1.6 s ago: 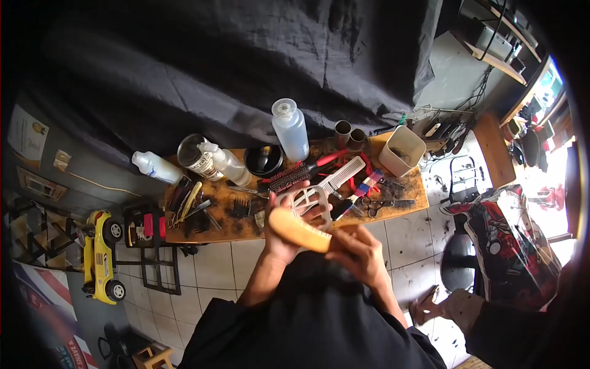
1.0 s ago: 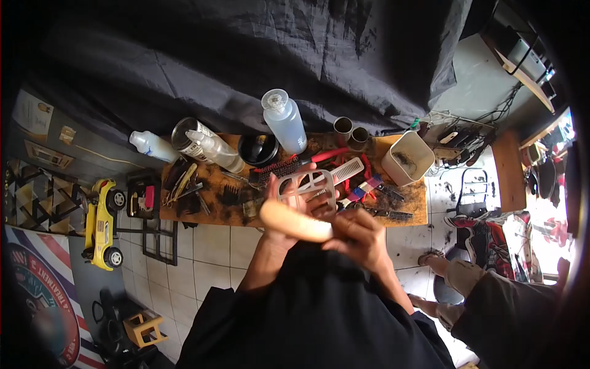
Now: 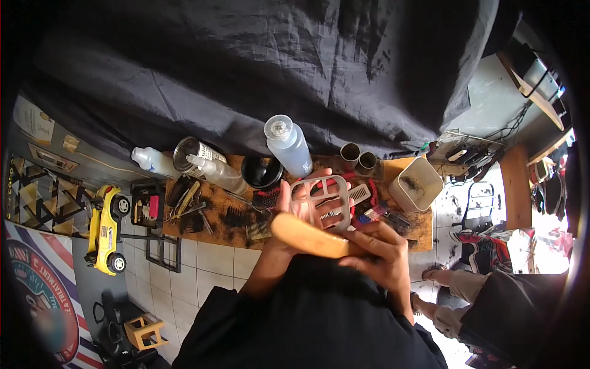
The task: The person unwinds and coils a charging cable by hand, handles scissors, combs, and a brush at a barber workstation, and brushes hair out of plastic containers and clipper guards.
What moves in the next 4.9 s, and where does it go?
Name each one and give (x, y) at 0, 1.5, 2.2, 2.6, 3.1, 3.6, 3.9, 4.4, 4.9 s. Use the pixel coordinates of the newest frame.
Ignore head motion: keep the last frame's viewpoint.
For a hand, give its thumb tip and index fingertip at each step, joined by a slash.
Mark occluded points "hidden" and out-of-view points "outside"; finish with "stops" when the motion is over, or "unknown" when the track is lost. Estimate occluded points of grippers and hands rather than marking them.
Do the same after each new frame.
wooden bristle brush: (310, 238) (370, 192) (298, 251) (316, 242) (339, 197) (351, 189) (343, 197) (343, 207) (355, 190)
translucent plastic grid lid: (319, 203) (276, 196) (279, 193) (275, 210) (271, 213) (310, 223) (307, 203) (310, 204) (324, 223)
left hand: (279, 179)/(329, 171) (266, 191)/(277, 186) (293, 187)/(299, 187) (296, 189)/(292, 187) (297, 194)/(297, 186) (328, 233)/(332, 212) (328, 217)/(340, 180) (327, 210)/(331, 183) (336, 233)/(342, 194)
right hand: (343, 261)/(352, 233) (375, 236)/(377, 214) (322, 264)/(330, 231) (325, 270)/(335, 230) (342, 235)/(351, 214) (357, 229)/(365, 210) (348, 232)/(364, 209) (354, 242)/(362, 222) (359, 229)/(380, 207)

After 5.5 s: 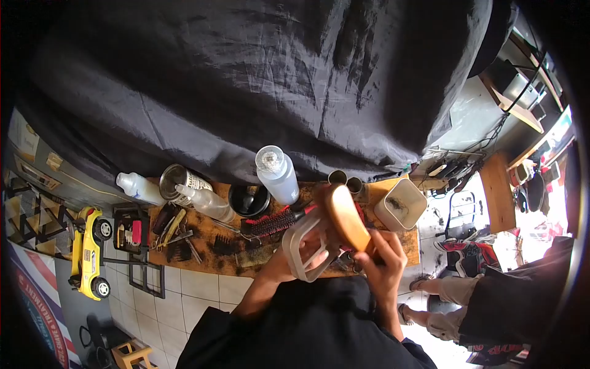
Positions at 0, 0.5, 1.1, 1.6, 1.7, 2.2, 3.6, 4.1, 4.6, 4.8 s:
wooden bristle brush: (345, 218) (342, 218) (342, 220) (358, 205) (352, 221) (351, 220) (321, 253) (341, 246) (314, 273) (345, 214)
translucent plastic grid lid: (311, 245) (320, 255) (319, 248) (317, 245) (315, 239) (307, 243) (311, 224) (309, 217) (304, 229) (311, 246)
left hand: (327, 255)/(333, 223) (334, 260)/(333, 222) (291, 227)/(329, 213) (303, 249)/(323, 207) (310, 251)/(318, 204) (301, 260)/(311, 208) (286, 217)/(307, 204) (280, 211)/(310, 194) (268, 209)/(306, 193) (280, 220)/(318, 206)
right hand: (351, 257)/(368, 233) (348, 258)/(365, 233) (349, 257)/(366, 232) (361, 245)/(379, 223) (358, 263)/(373, 236) (360, 257)/(371, 237) (337, 283)/(346, 254) (348, 275)/(362, 247) (340, 288)/(349, 258) (353, 255)/(370, 228)

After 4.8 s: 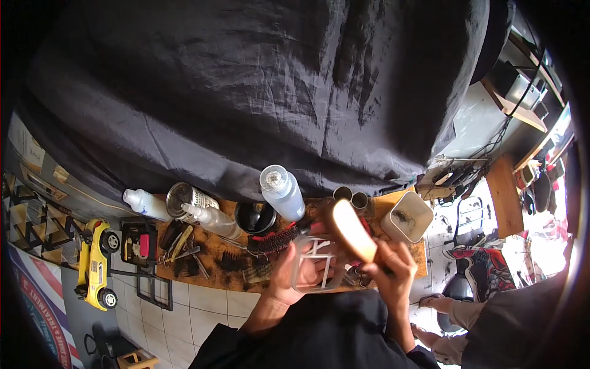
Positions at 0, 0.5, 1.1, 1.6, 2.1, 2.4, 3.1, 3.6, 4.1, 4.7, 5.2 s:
wooden bristle brush: (350, 231) (364, 221) (359, 232) (353, 229) (352, 229) (343, 240) (348, 264) (315, 300) (319, 275) (275, 258) (235, 268)
translucent plastic grid lid: (316, 263) (321, 269) (316, 254) (316, 260) (324, 273) (316, 272) (309, 249) (327, 265) (320, 290) (293, 316) (257, 254)
left hand: (285, 239)/(324, 223) (290, 242)/(329, 229) (280, 234)/(316, 217) (281, 240)/(319, 220) (315, 277)/(331, 230) (295, 259)/(319, 232) (283, 230)/(318, 219) (297, 247)/(326, 232) (329, 267)/(332, 250) (290, 283)/(287, 268) (224, 266)/(230, 249)
right hand: (358, 271)/(376, 243) (366, 262)/(385, 241) (364, 274)/(380, 246) (357, 276)/(372, 248) (360, 272)/(374, 246) (357, 281)/(366, 255) (365, 295)/(371, 271) (340, 315)/(348, 290) (339, 306)/(349, 276) (306, 287)/(308, 262) (269, 297)/(268, 271)

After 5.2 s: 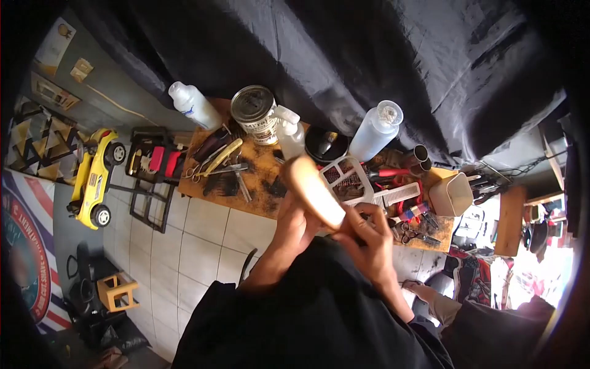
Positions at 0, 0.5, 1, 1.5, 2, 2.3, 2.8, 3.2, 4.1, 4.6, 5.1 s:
wooden bristle brush: (315, 194) (324, 223) (398, 256) (434, 250) (472, 203) (464, 205) (458, 278) (444, 228) (472, 213) (451, 202) (457, 206)
translucent plastic grid lid: (346, 183) (351, 220) (357, 258) (386, 234) (427, 215) (424, 213) hidden hidden (415, 256) hidden hidden
white square plastic container: (451, 195) (451, 195) (451, 195) (451, 195) (451, 195) (451, 195) (437, 191) (420, 187) (422, 212) (419, 200) (411, 192)
left hand: (305, 189)/(311, 172) (307, 220)/(316, 200) (312, 257)/(331, 257) (388, 259)/(395, 258) (440, 231)/(444, 216) (437, 224)/(437, 213) (420, 187)/(432, 175) (426, 212)/(399, 169) (411, 184)/(433, 195) (401, 191)/(406, 185) (421, 195)/(412, 176)
right hand: (346, 232)/(357, 204) (338, 253)/(356, 235) (368, 284)/(383, 275) (404, 267)/(418, 257) (458, 220)/(472, 213) (465, 219)/(472, 213) (457, 254)/(470, 238) (443, 269)/(454, 229) (462, 249)/(468, 214) (442, 233)/(447, 206) (467, 232)/(458, 214)

